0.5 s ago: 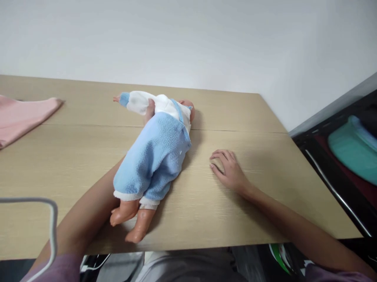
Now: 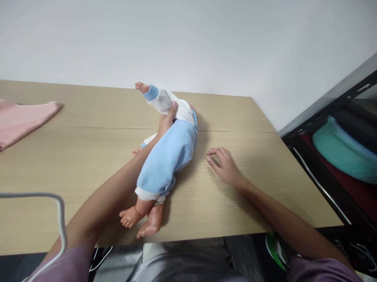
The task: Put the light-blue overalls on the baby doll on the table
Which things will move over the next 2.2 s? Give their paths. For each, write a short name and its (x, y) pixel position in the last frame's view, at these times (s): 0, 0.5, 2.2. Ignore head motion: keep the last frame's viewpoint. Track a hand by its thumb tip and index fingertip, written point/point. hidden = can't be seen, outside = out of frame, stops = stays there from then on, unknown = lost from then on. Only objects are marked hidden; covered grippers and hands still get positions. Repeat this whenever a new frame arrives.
baby doll in white outfit: hidden (185, 151) (193, 157)
light-blue overalls: hidden (182, 164) (192, 166)
right hand: (209, 158)/(208, 157) (209, 157)/(208, 158) (216, 148)/(212, 143)

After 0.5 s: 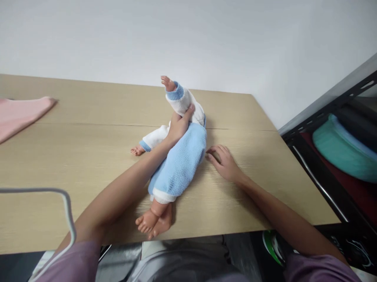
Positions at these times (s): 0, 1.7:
baby doll in white outfit: (184, 149) (192, 156)
light-blue overalls: (181, 162) (191, 164)
left hand: (196, 105)/(194, 104) (179, 129)/(182, 142)
right hand: (208, 155)/(207, 156) (216, 146)/(211, 141)

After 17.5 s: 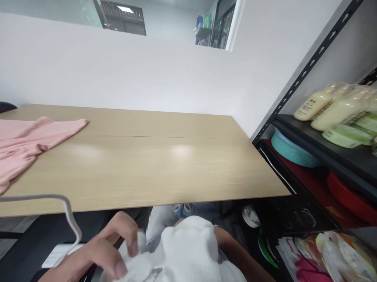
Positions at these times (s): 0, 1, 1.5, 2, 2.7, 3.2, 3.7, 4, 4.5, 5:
baby doll in white outfit: hidden hidden (177, 195) (178, 172) (179, 152) stops

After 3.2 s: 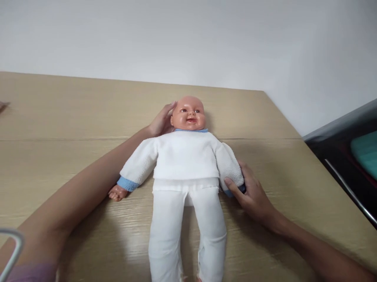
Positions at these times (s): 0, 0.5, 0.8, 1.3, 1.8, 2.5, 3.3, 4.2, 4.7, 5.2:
baby doll in white outfit: (186, 172) (186, 173) (186, 173) (186, 173) (186, 173) (187, 173) (191, 181) stops
light-blue overalls: hidden hidden hidden hidden hidden hidden hidden (219, 271) outside hidden
left hand: (177, 100)/(194, 112) (181, 109)/(193, 115) (183, 109)/(193, 115) (182, 109)/(193, 115) (183, 108)/(195, 115) (183, 108)/(194, 116) (207, 126)/(203, 121) outside/(188, 248) outside unknown
right hand: (225, 178)/(228, 165) (225, 179)/(227, 165) (225, 179)/(227, 165) (225, 179)/(227, 164) (225, 179)/(227, 164) (225, 178)/(227, 163) (252, 174)/(252, 165) (245, 243)/(240, 236) outside unknown

